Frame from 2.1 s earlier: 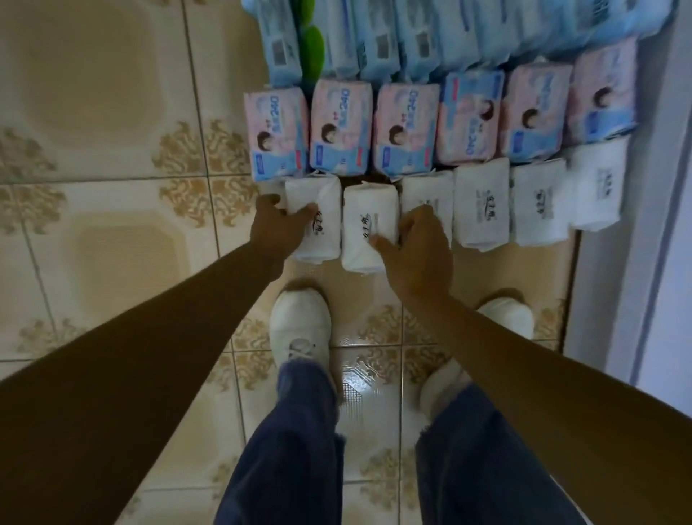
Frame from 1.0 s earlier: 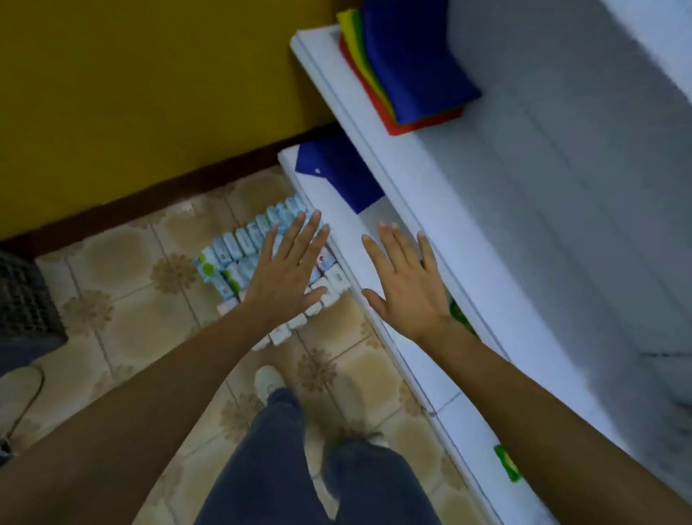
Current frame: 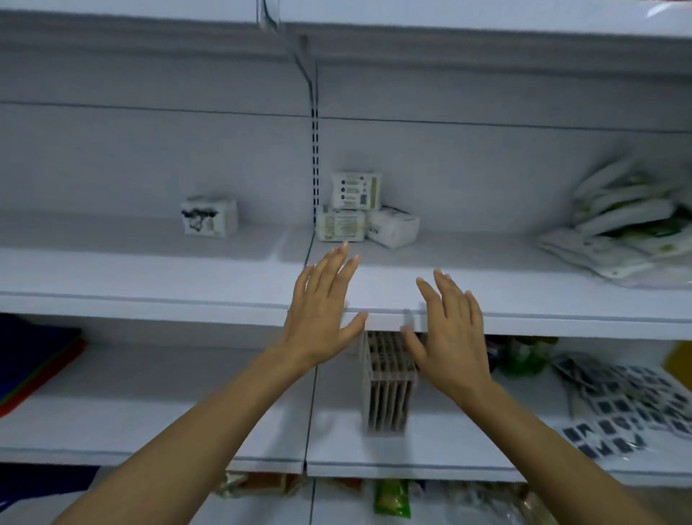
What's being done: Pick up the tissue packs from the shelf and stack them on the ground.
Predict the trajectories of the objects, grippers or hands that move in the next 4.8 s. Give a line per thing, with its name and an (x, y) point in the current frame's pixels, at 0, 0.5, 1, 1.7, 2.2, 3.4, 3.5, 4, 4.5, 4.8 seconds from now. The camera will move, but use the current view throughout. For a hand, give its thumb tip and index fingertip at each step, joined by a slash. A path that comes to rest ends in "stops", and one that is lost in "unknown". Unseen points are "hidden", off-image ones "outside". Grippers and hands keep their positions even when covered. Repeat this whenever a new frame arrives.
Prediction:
white tissue pack: (356, 191) (356, 191) (360, 195) (369, 202) (329, 217) outside outside outside outside outside
white tissue pack: (393, 226) (393, 226) (384, 228) (400, 243) (387, 211) outside outside outside outside outside
left hand: (365, 310)/(353, 256) (380, 208)/(377, 162) (370, 216)/(361, 165) (379, 217)/(370, 178) (319, 186)/(333, 197) outside outside outside outside outside
right hand: (405, 324)/(423, 283) (406, 264)/(417, 233) (372, 213)/(392, 187) (399, 242)/(397, 221) (390, 204)/(391, 190) outside outside outside outside outside

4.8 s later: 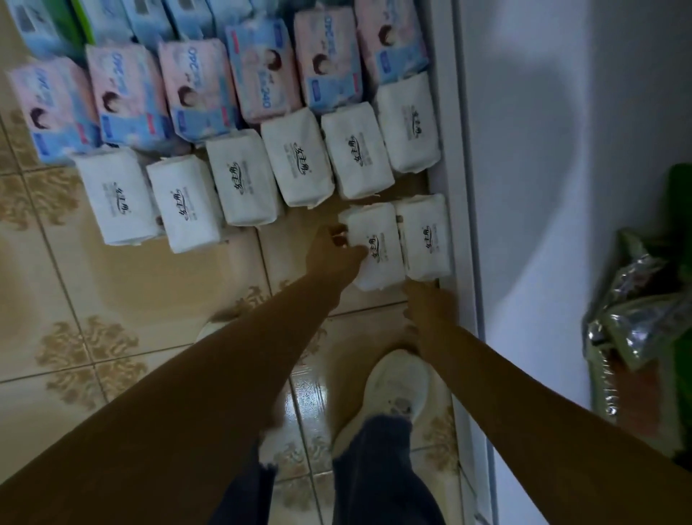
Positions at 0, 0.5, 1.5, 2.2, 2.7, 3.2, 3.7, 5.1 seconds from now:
left hand: (364, 248)/(344, 231) (320, 353)/(305, 207) unknown
right hand: (402, 283)/(405, 286) (385, 356)/(441, 237) unknown

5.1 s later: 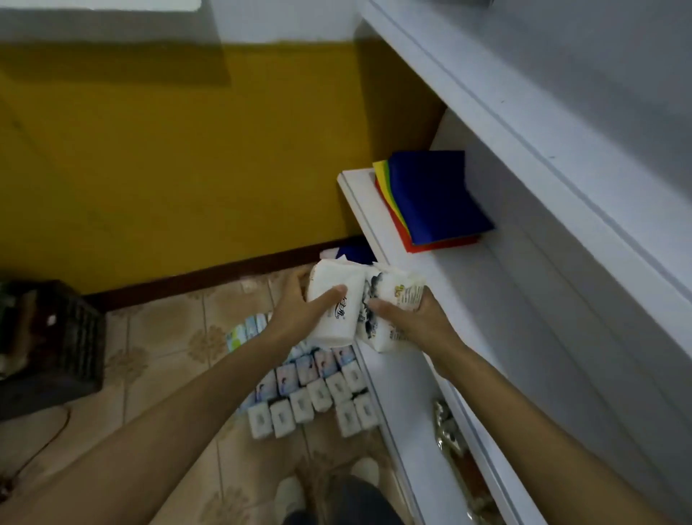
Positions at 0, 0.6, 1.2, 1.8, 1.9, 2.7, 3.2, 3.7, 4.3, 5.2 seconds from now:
white tissue pack: (259, 420) (259, 420) (259, 420) (261, 418) (261, 418) (228, 346) (237, 370) hidden hidden hidden
white tissue pack: (282, 418) (282, 418) (282, 418) (278, 412) (278, 414) (237, 322) (261, 397) hidden hidden hidden
white tissue pack: (336, 303) (310, 431) (313, 438) (310, 444) stops
white tissue pack: (390, 308) (354, 439) (332, 427) stops
left hand: (342, 281)/(315, 264) (311, 424)/(297, 426) (312, 435)/(300, 438) (268, 409)/(244, 415) (268, 407)/(253, 414) (218, 329)/(231, 331) (225, 364)/(254, 318) unknown
right hand: (367, 303)/(378, 288) (343, 434)/(357, 423) (322, 424)/(335, 412) (278, 411)/(290, 410) (280, 411)/(288, 409) (221, 333)/(263, 301) (256, 375)/(327, 354) unknown

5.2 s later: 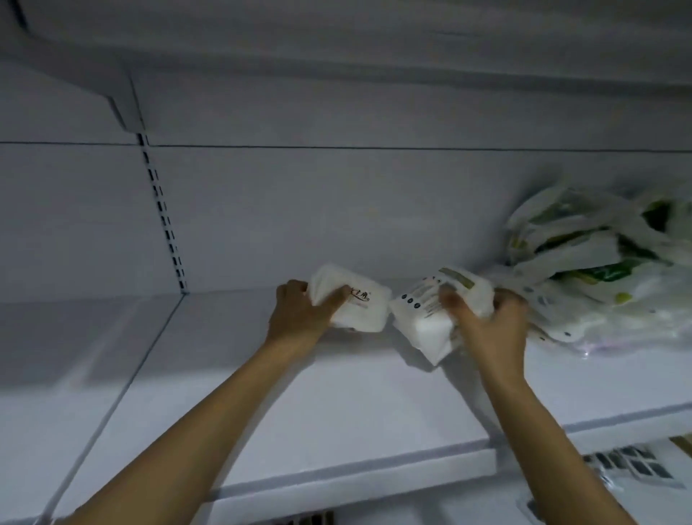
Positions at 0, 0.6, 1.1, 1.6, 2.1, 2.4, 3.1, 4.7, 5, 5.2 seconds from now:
white tissue pack: (350, 300) (371, 299) (351, 273) (359, 270) stops
white tissue pack: (441, 311) (431, 291) (413, 293) (412, 274) (407, 275) (416, 271) stops
left hand: (351, 284)/(325, 297) (384, 299)/(328, 261) (368, 290)/(309, 256) (348, 290)/(335, 273) (357, 302)/(332, 271) (340, 298)/(305, 260) unknown
right hand: (441, 286)/(463, 295) (435, 262)/(448, 279) (410, 311)/(418, 268) (404, 292)/(435, 244) (403, 290)/(420, 257) (397, 289)/(413, 251) unknown

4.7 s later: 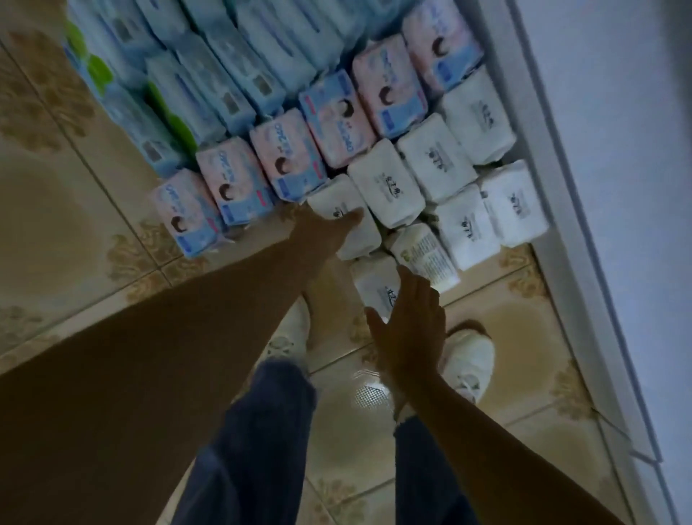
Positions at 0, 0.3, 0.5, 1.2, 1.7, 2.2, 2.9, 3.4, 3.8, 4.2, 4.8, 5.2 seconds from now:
white tissue pack: hidden (335, 232) (299, 242) hidden hidden hidden hidden hidden hidden hidden hidden hidden
right hand: (360, 317)/(395, 274) (358, 321)/(395, 269) (374, 324)/(422, 263) unknown

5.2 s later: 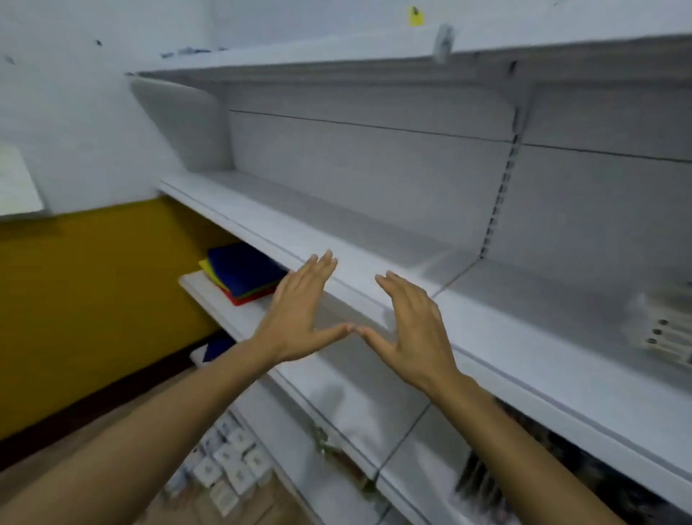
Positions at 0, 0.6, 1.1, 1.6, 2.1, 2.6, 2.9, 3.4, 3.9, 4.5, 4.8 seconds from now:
white tissue pack: (224, 497) (224, 497) (224, 497) (224, 497) (228, 496) (186, 513) (173, 475) (156, 378) (201, 378) outside (537, 469)
white tissue pack: (206, 472) (206, 472) (206, 472) (206, 472) (206, 472) (206, 467) (208, 443) (180, 362) (222, 378) outside outside
left hand: (357, 324)/(335, 256) (127, 394)/(123, 349) (166, 402)/(154, 384) (196, 450)/(189, 450) (230, 483)/(222, 501) (185, 511)/(184, 517) (172, 470)/(173, 482) (144, 371)/(161, 374) (199, 353)/(222, 368) outside/(371, 445) outside/(526, 409)
right hand: (355, 323)/(376, 279) (168, 386)/(184, 345) (211, 399)/(223, 396) (220, 456)/(226, 447) (218, 471)/(226, 463) (204, 478)/(216, 459) (203, 453)/(219, 437) (169, 365)/(192, 362) (214, 389)/(228, 375) outside outside

